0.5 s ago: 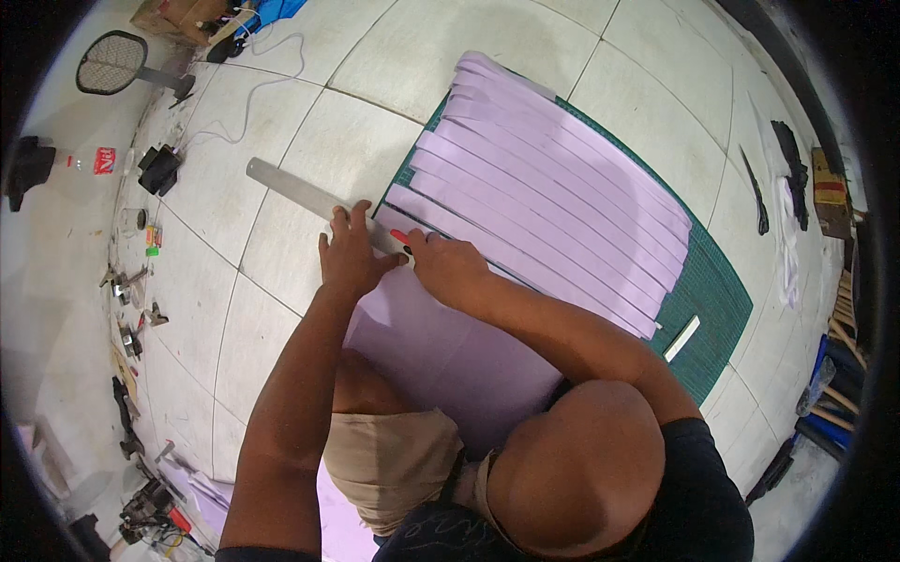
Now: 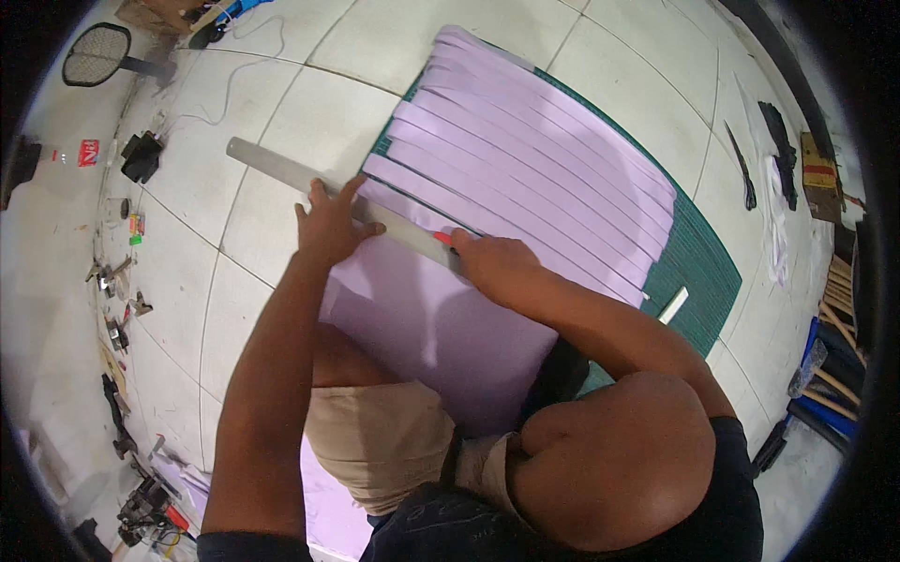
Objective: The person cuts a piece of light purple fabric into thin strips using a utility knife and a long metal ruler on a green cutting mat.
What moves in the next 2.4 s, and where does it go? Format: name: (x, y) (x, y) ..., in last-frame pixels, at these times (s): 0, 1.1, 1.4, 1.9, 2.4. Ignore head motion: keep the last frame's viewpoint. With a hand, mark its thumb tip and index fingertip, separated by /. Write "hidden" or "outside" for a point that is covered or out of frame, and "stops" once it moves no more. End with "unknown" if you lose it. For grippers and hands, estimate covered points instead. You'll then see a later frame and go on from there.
red utility knife: (444, 240) (607, 295) (408, 212) (377, 207) (491, 264)
left hand: (378, 230)/(359, 176) (374, 230)/(345, 173) (379, 232)/(338, 171) (381, 234)/(354, 172) (377, 230)/(360, 176)
right hand: (468, 261)/(464, 247) (618, 318)/(618, 300) (432, 234)/(435, 224) (399, 225)/(399, 214) (516, 285)/(505, 261)

